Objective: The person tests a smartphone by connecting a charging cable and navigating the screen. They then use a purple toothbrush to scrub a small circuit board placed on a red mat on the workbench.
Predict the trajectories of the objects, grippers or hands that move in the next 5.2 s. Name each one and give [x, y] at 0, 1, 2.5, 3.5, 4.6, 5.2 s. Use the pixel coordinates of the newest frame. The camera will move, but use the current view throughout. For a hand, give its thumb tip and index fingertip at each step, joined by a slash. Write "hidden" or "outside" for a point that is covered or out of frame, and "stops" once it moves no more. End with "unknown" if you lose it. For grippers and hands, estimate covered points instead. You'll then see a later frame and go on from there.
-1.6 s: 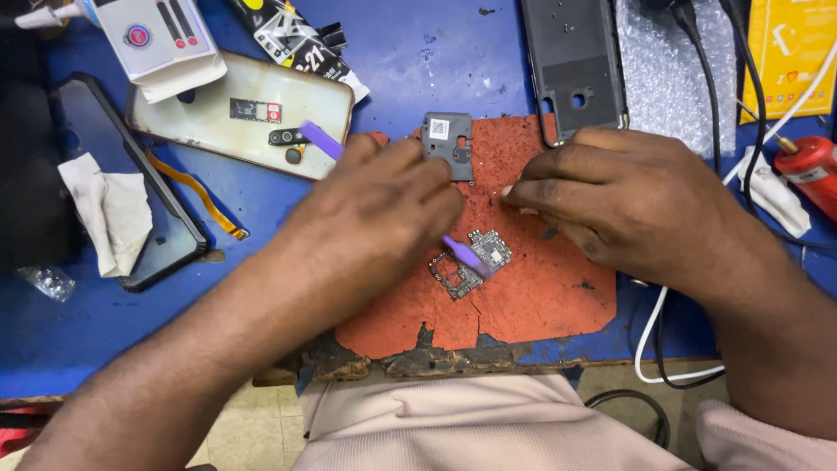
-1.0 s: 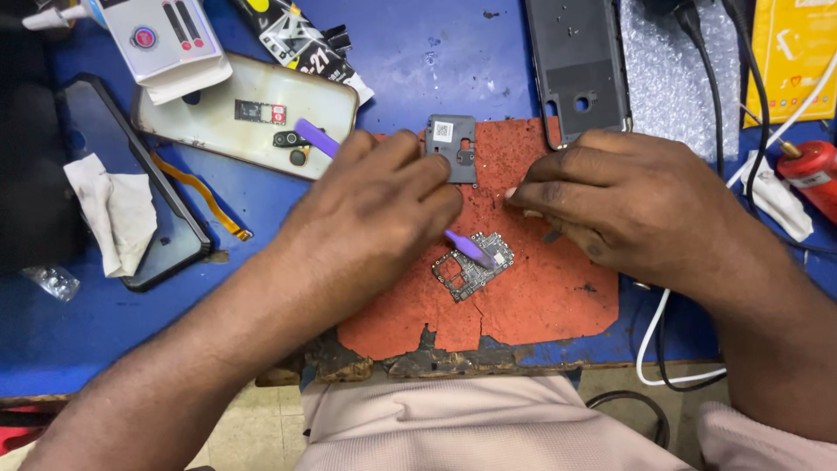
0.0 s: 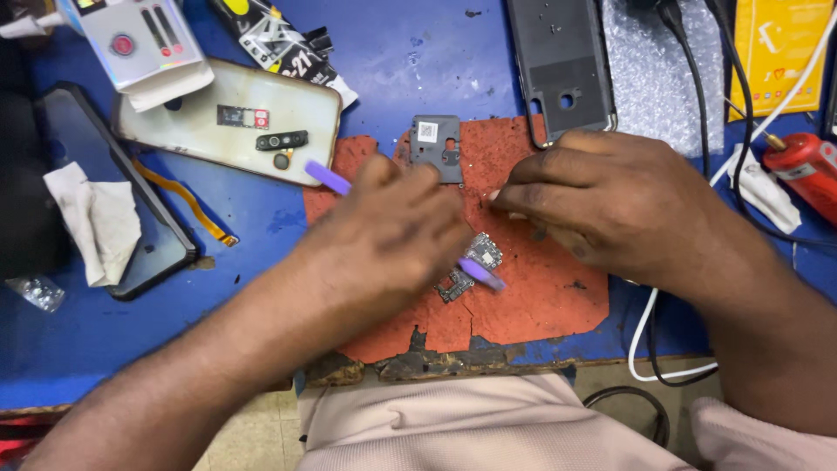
purple toothbrush: [405, 226] [401, 207] [382, 186] [399, 212] [412, 200] [414, 197]
left hand: [433, 241]/[434, 235] [437, 229]/[435, 222] [438, 239]/[439, 229] [422, 248]/[427, 235] [432, 234]/[433, 225] [444, 223]/[449, 213]

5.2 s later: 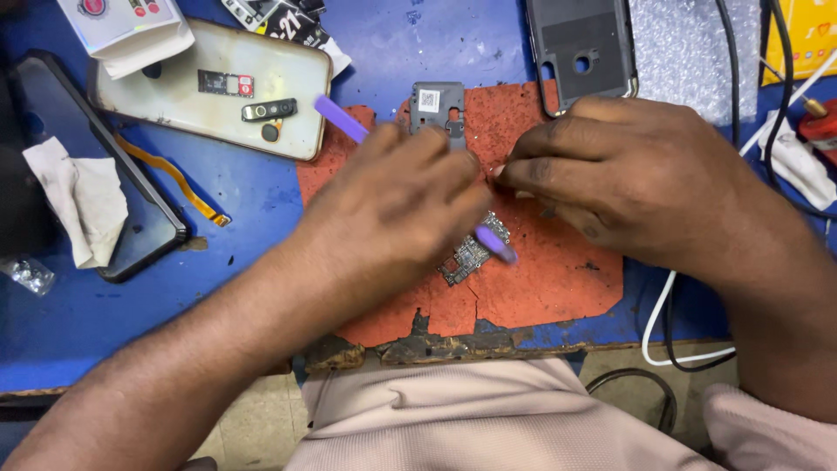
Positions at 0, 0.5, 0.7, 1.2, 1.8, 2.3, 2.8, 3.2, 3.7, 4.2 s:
purple toothbrush: [416, 181] [409, 180] [397, 168] [415, 188] [404, 190] [407, 201] [385, 170] [409, 208] [391, 181] [388, 178]
left hand: [448, 209]/[453, 198] [441, 211]/[446, 199] [446, 218]/[446, 207] [445, 221]/[454, 207] [438, 219]/[432, 218] [434, 226]/[438, 222] [430, 222]/[428, 217] [430, 232]/[431, 227] [429, 234]/[432, 226] [436, 223]/[439, 214]

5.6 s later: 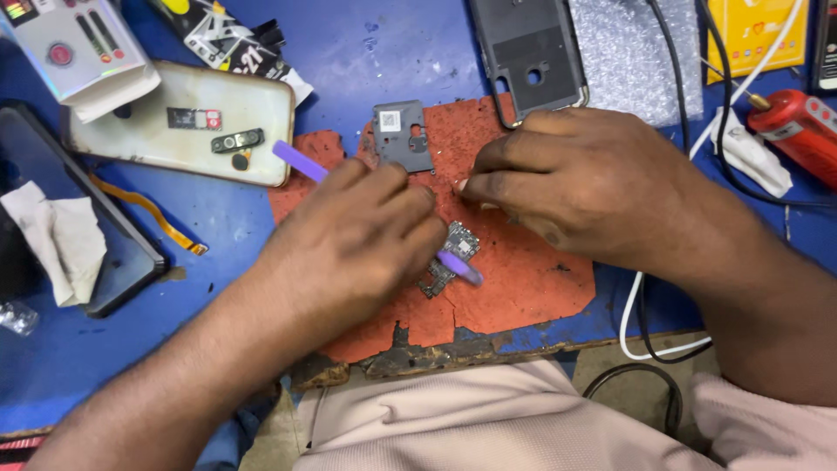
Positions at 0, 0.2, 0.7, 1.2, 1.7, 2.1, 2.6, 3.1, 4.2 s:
purple toothbrush: [377, 215] [355, 192] [361, 199] [373, 206] [350, 189] [371, 210] [351, 185] [363, 201] [372, 211]
left hand: [404, 241]/[404, 228] [403, 234]/[405, 220] [393, 236]/[392, 228] [398, 236]/[400, 226] [396, 234]/[405, 221] [397, 234]/[398, 223] [398, 226]/[401, 214] [412, 225]/[415, 214] [406, 232]/[405, 225]

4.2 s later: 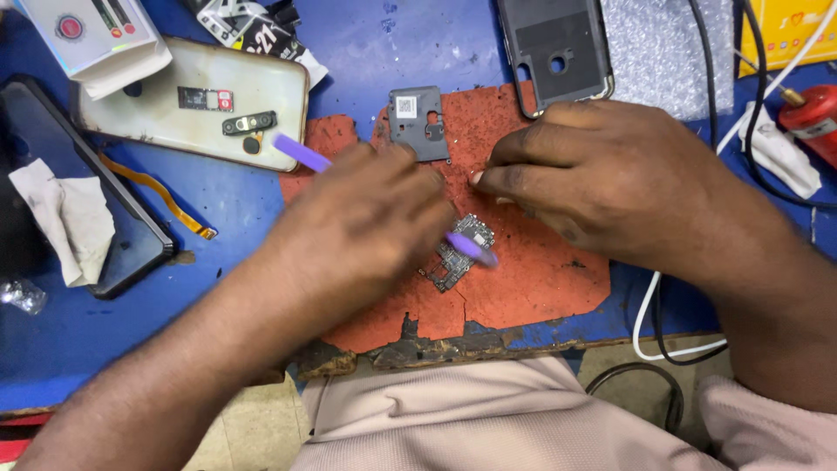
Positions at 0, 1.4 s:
purple toothbrush: [386, 201] [359, 172]
left hand: [419, 223]/[419, 217] [400, 217]/[403, 210]

